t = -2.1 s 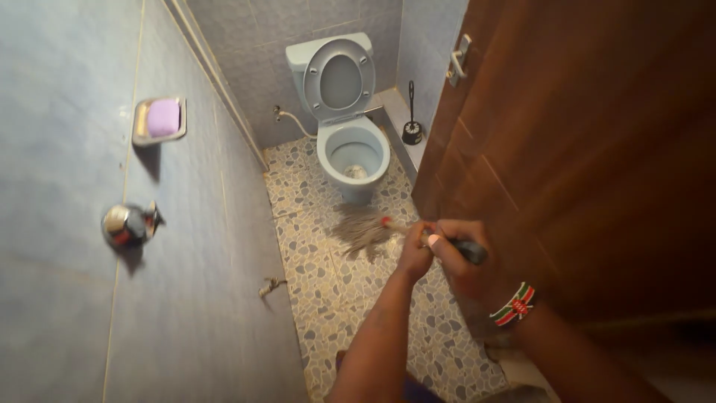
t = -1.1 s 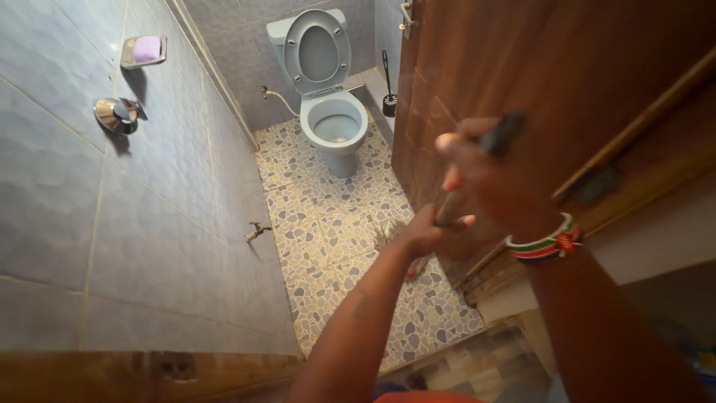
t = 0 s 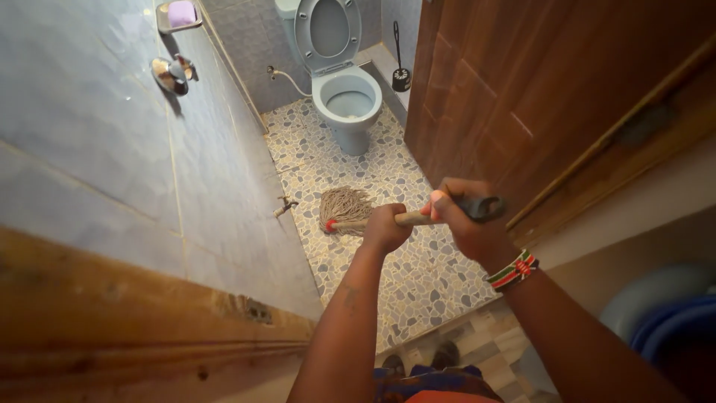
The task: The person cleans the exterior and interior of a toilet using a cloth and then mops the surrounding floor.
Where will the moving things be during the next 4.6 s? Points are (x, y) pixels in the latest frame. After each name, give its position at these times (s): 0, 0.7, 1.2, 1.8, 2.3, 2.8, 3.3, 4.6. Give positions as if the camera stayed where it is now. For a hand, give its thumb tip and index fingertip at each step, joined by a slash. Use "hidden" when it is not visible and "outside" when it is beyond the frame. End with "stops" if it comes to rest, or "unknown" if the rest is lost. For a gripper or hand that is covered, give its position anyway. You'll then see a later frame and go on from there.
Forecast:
string mop with wooden handle: (405, 219) (417, 252) (506, 276) (564, 297) (505, 311) (475, 306) (534, 283) (478, 242)
left hand: (411, 219)/(406, 222) (428, 244)/(413, 252) (510, 264)/(499, 256) (561, 299)/(541, 285) (497, 295)/(477, 289) (466, 286)/(453, 286) (533, 268)/(507, 254) (477, 233)/(469, 216)
right hand: (435, 194)/(438, 216) (434, 215)/(451, 234) (559, 271)/(583, 298) (611, 271)/(636, 299) (580, 249)/(592, 268) (554, 203)/(572, 234) (586, 146)/(598, 181) (521, 279)/(538, 279)

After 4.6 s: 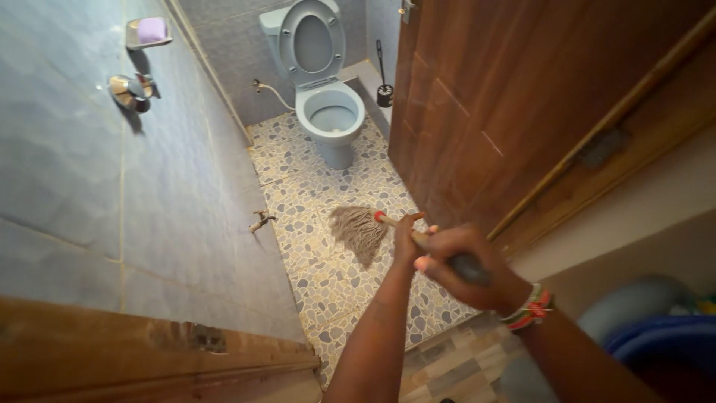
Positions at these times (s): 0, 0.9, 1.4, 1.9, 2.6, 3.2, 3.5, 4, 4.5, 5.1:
string mop with wooden handle: (416, 236) (463, 256) (394, 270) (404, 315) (497, 364) (467, 302) (439, 248) (387, 231) (407, 235) (380, 204)
left hand: (431, 231)/(422, 215) (475, 257)/(466, 253) (396, 263)/(387, 262) (405, 297)/(398, 298) (491, 344)/(476, 333) (503, 272)/(497, 259) (442, 244)/(438, 235) (393, 228)/(383, 234) (438, 248)/(413, 239) (406, 225)/(378, 198)
right hand: (419, 262)/(439, 263) (519, 156)/(536, 187) (437, 225)/(442, 243) (456, 277)/(464, 302) (603, 333)/(615, 360) (564, 309)/(592, 324) (464, 301)/(491, 286) (433, 223)/(429, 224) (489, 135)/(483, 154) (377, 220)/(387, 223)

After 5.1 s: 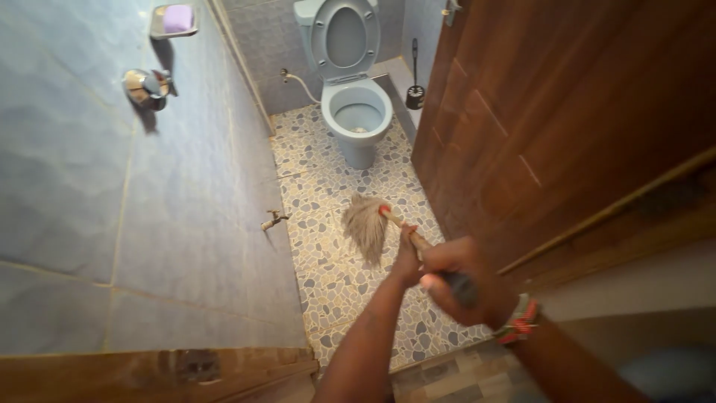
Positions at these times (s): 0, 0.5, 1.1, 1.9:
string mop with wooden handle: (416, 240) (460, 239) (553, 311) (483, 350)
left hand: (435, 258)/(409, 223) (476, 277)/(470, 238) (539, 329)/(538, 296) (474, 340)/(460, 338)
right hand: (426, 282)/(437, 285) (499, 298)/(505, 306) (690, 319)/(715, 343) (692, 317)/(683, 352)

